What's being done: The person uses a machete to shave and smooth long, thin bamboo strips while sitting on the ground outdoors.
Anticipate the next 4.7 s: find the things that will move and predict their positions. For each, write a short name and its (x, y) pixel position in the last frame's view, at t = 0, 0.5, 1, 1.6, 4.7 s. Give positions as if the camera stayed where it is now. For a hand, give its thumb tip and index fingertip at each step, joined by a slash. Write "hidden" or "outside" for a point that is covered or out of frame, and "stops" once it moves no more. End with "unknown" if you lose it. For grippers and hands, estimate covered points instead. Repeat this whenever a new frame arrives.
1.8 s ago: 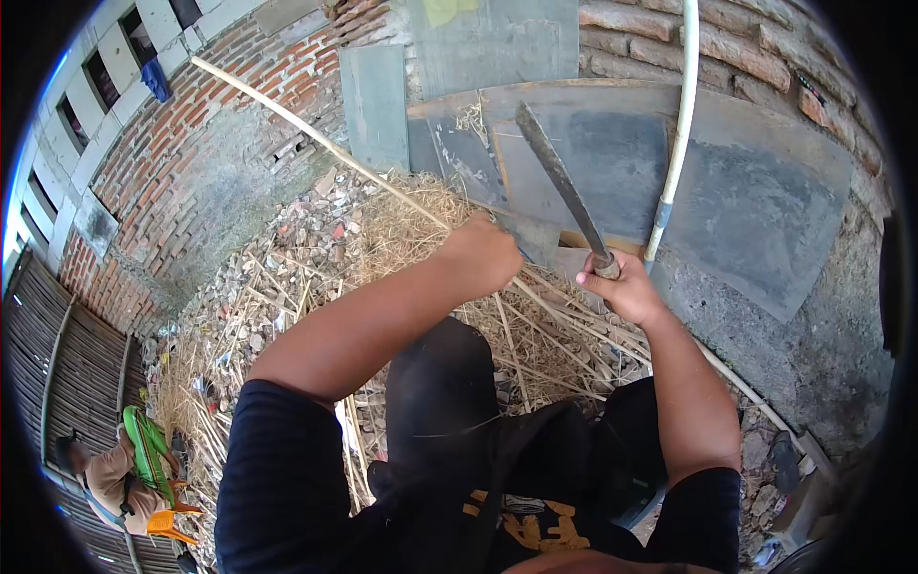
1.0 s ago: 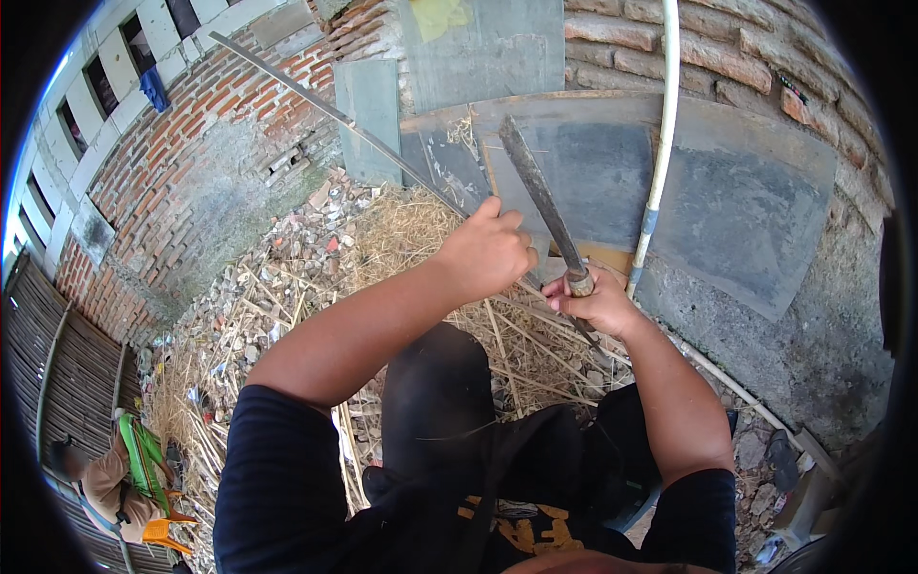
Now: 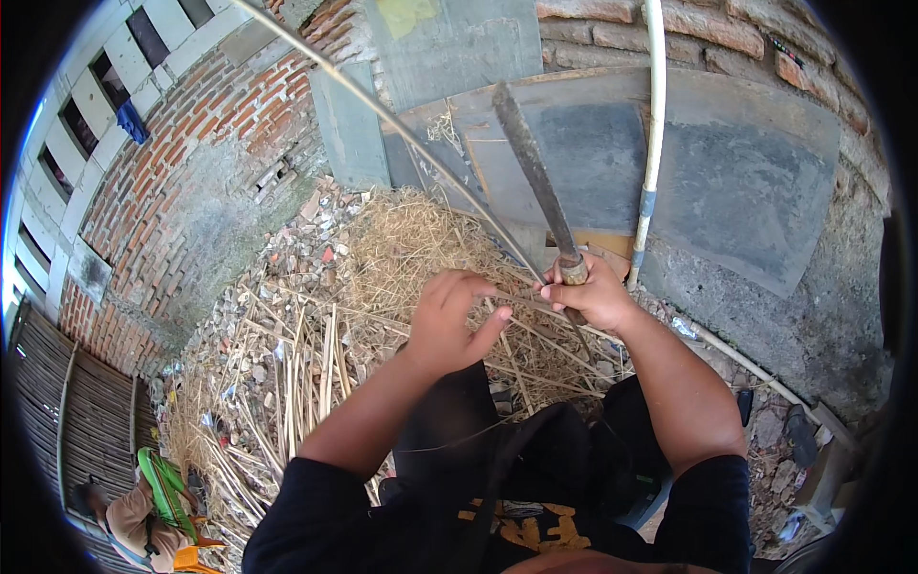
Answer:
machete with wooden handle: (544, 192) (619, 176) (655, 172) (521, 234) (505, 326)
long thin bamboo strip: (438, 162) (570, 126) (402, 59) (412, 347) (492, 363)
left hand: (514, 322)/(497, 292) (568, 291)/(569, 287) (406, 181)/(409, 175) (368, 391)/(363, 392) (127, 308)/(201, 214)
right hand: (545, 289)/(554, 282) (578, 259)/(590, 256) (609, 227)/(621, 230) (572, 298)/(566, 273) (580, 333)/(573, 321)

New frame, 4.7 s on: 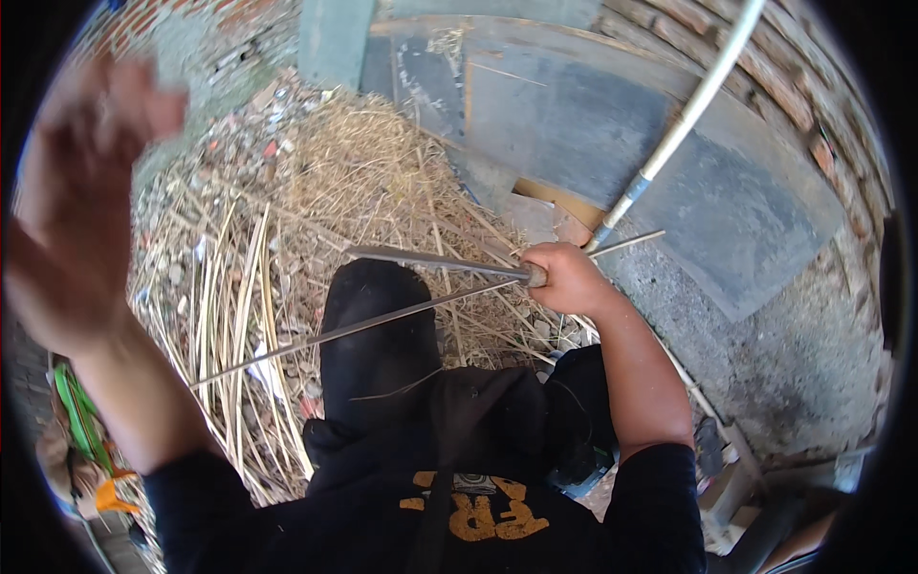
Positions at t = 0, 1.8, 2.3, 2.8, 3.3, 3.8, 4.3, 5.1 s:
machete with wooden handle: (452, 264) (430, 267) (420, 261) (429, 247) (429, 244) (424, 248) (446, 220) (421, 236)
long thin bamboo strip: (430, 304) (446, 294) (406, 311) (382, 283) (387, 292) (386, 292) (383, 293) (377, 295)
right hand: (534, 288)/(529, 274) (520, 289)/(509, 269) (512, 288)/(506, 268) (521, 278)/(519, 259) (513, 268)/(511, 252) (505, 271)/(509, 254) (505, 258)/(508, 245) (503, 258)/(502, 244)

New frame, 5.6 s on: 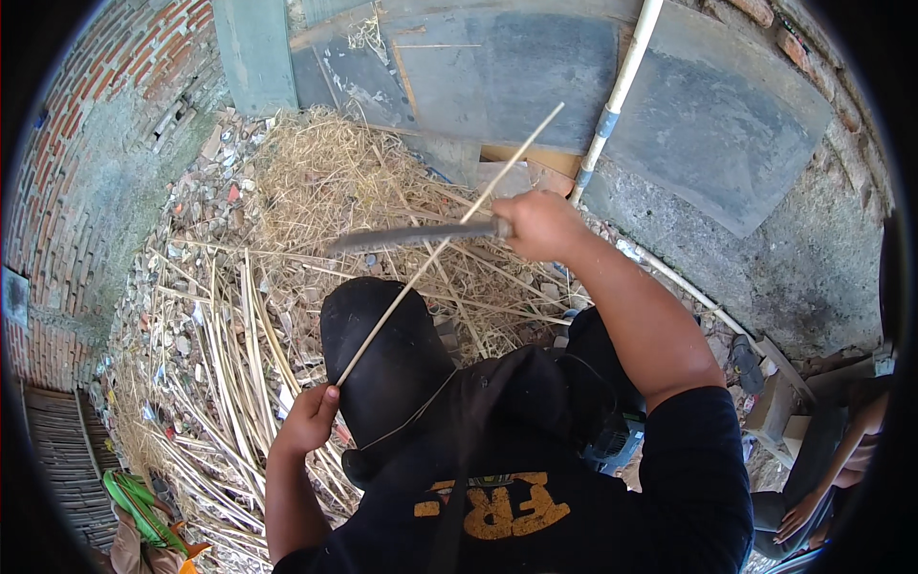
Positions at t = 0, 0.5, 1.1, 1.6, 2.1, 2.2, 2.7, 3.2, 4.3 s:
machete with wooden handle: (423, 232) (452, 184) (477, 149) (444, 190) (469, 151) (451, 174) (453, 176) (447, 186) (432, 219)
right hand: (512, 237)/(506, 226) (527, 226)/(521, 213) (538, 204)/(535, 193) (527, 223)/(522, 207) (536, 200)/(533, 188) (529, 210)/(524, 198) (526, 211)/(518, 198) (526, 217)/(520, 205) (524, 231)/(517, 214)

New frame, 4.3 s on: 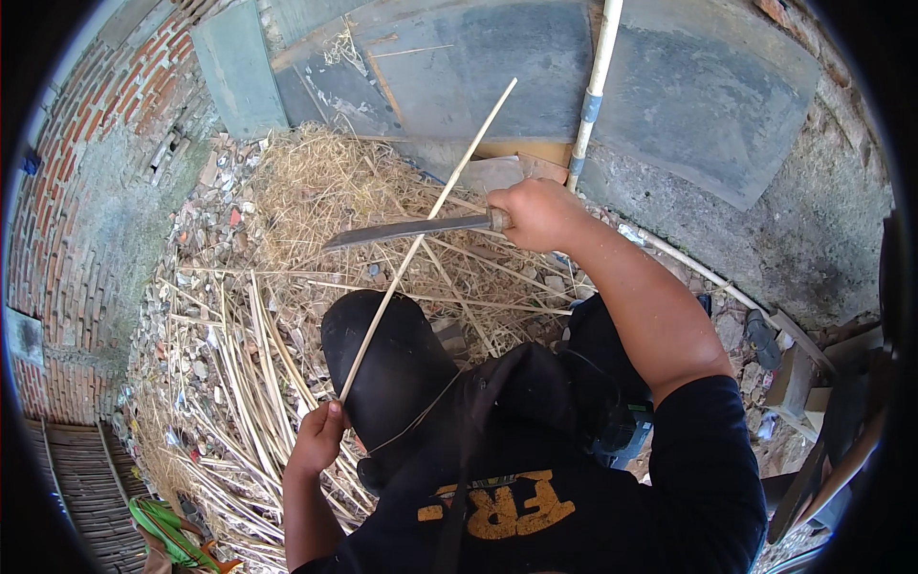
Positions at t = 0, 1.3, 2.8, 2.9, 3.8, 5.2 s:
machete with wooden handle: (419, 227) (417, 198) (519, 114) (517, 113) (509, 115) (616, 266)
long thin bamboo strip: (382, 310) (384, 316) (268, 390) (268, 395) hidden hidden
left hand: (336, 401)/(346, 425) (341, 404)/(347, 424) (281, 434)/(287, 443) (273, 439)/(281, 447) (354, 480)/(359, 484) (363, 473)/(359, 470)
right hand: (513, 228)/(504, 212) (503, 219)/(497, 207) (558, 175)/(563, 160) (558, 175)/(563, 160) (559, 170)/(571, 158) (654, 292)/(663, 284)

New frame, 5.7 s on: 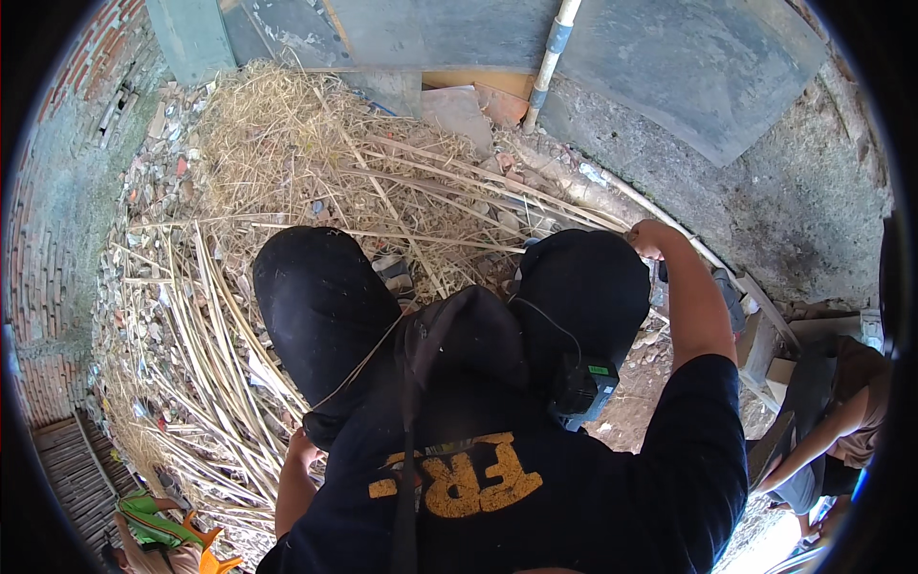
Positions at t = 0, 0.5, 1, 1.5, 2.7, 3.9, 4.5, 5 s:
machete with wooden handle: (581, 218) (565, 218) (596, 217) (558, 194) (575, 178) (615, 141) (614, 121) (596, 144)
long thin bamboo strip: hidden hidden hidden hidden hidden (546, 160) (534, 157) (455, 155)
bundle of bamboo strips: (538, 197) (538, 197) (538, 197) (538, 197) (539, 197) (551, 166) (539, 151) (503, 184)
left hand: (319, 430)/(316, 426) (317, 429)/(314, 422) (319, 428)/(316, 423) (289, 433)/(289, 437) (304, 433)/(300, 427) (367, 178)/(358, 144) (408, 173)/(409, 161) (329, 157)/(334, 126)
right hand: (628, 253)/(633, 245) (617, 248)/(624, 246) (630, 244)/(635, 235) (577, 234)/(583, 222) (592, 228)/(603, 209) (655, 185)/(664, 160) (686, 183)/(693, 157) (654, 211)/(659, 184)

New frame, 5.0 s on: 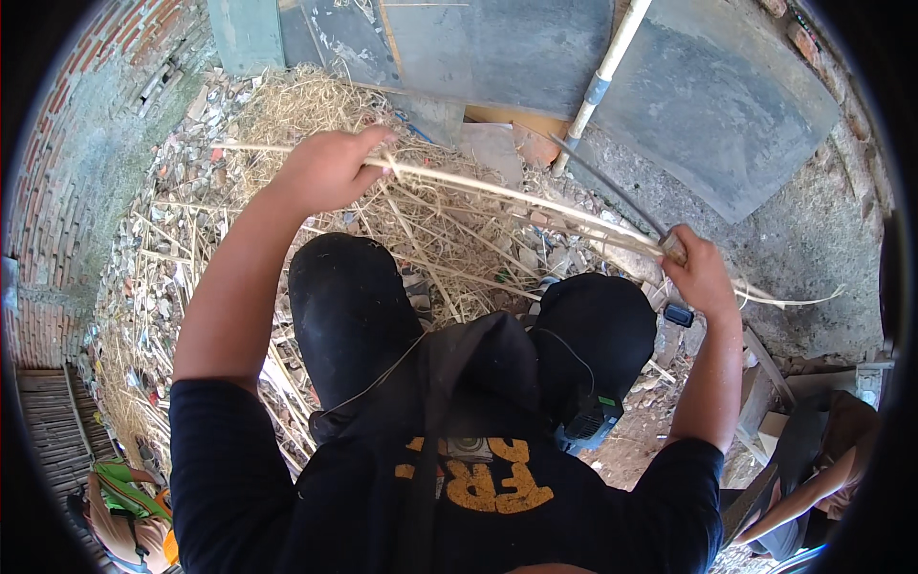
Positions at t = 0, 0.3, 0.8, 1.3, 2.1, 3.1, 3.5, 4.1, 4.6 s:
machete with wooden handle: (620, 194) (617, 219) (647, 201) (655, 194) (379, 149) (380, 143) (356, 185) (387, 114) (472, 74)
long thin bamboo strip: (495, 189) (466, 222) (365, 216) (263, 285) (296, 220) (259, 204) (335, 200) (347, 204) (298, 206)
bundle of bamboo strips: (552, 224) (492, 247) stops
left hand: (380, 173)/(388, 145) (316, 208)/(323, 184) (239, 280)/(229, 274) (240, 335)/(228, 339) (258, 318)/(254, 316) (236, 316)/(231, 300) (296, 308)/(293, 306) (298, 307)/(296, 312) (249, 316)/(249, 309)
right hand: (666, 260)/(673, 236) (661, 282)/(668, 255) (673, 268)/(683, 244) (676, 268)/(686, 250) (488, 186)/(487, 152) (475, 175)/(472, 142) (465, 191)/(455, 163) (473, 159)/(472, 144) (518, 133)/(520, 118)

